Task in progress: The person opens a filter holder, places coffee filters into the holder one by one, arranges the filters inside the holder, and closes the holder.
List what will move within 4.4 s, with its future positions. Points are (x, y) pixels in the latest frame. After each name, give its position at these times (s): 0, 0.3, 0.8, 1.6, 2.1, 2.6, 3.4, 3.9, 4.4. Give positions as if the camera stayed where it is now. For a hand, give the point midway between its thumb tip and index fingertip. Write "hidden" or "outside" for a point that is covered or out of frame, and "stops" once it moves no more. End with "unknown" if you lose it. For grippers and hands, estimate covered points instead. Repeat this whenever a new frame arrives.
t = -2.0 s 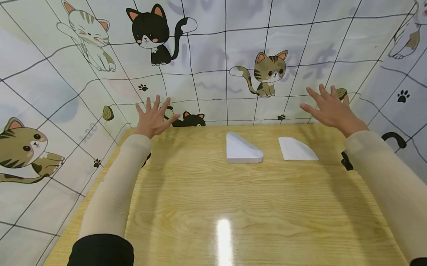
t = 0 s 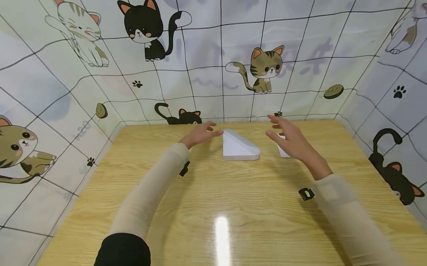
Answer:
left hand: (222, 128) (227, 132) (231, 132) (232, 137) (231, 136) (231, 134) (231, 133) (231, 135) (232, 139)
right hand: (270, 123) (266, 128) (266, 130) (267, 131) (266, 132) (267, 132) (269, 132) (269, 131) (265, 127)

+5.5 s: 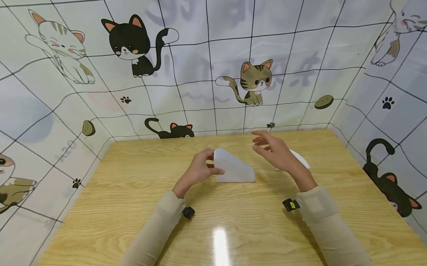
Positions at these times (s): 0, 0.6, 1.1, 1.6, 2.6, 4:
right hand: (254, 139) (251, 142) (242, 149) (230, 159) stops

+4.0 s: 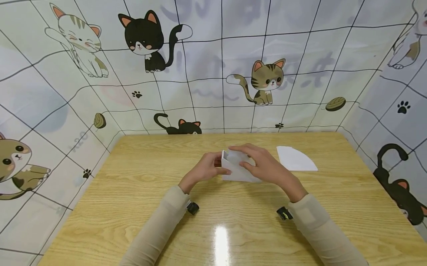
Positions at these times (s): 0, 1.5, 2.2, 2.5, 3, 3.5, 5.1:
right hand: (237, 157) (242, 154) (247, 153) (248, 152) (249, 149) (251, 149) (257, 148)

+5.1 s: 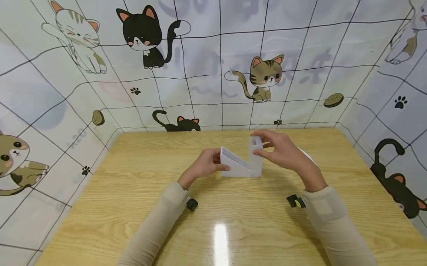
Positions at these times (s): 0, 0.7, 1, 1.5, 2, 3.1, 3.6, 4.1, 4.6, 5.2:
white filter holder with translucent lid: (243, 166) (244, 166) (244, 166) (246, 165) (248, 166) (250, 166) (250, 166) stops
right hand: (255, 145) (259, 143) (261, 143) (265, 144) (270, 145) (276, 145) (278, 146) (281, 147) (284, 149) (287, 150)

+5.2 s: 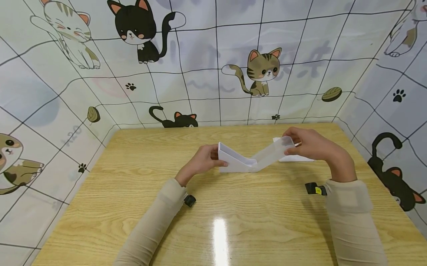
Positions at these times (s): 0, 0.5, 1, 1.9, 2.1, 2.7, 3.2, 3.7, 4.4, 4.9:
white paper coffee filter: (292, 157) (292, 157) (292, 157) (295, 153) (295, 153) (296, 153) (296, 153) (297, 151) (299, 142) (297, 134)
right hand: (285, 145) (286, 146) (299, 139) (307, 145) (308, 147) (309, 152) (309, 152) (312, 150) (315, 142) (314, 135)

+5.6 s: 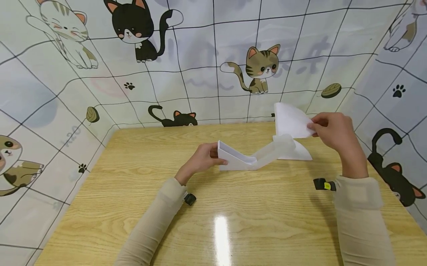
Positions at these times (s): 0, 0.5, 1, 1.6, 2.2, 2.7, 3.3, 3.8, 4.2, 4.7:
white paper coffee filter: (292, 122) (287, 120) (284, 120) (277, 119) (271, 120) (266, 122) (258, 125) (250, 131) (243, 135) (238, 138)
right hand: (312, 124) (310, 121) (307, 121) (301, 120) (294, 121) (290, 123) (283, 125) (273, 129) (266, 133) (260, 136)

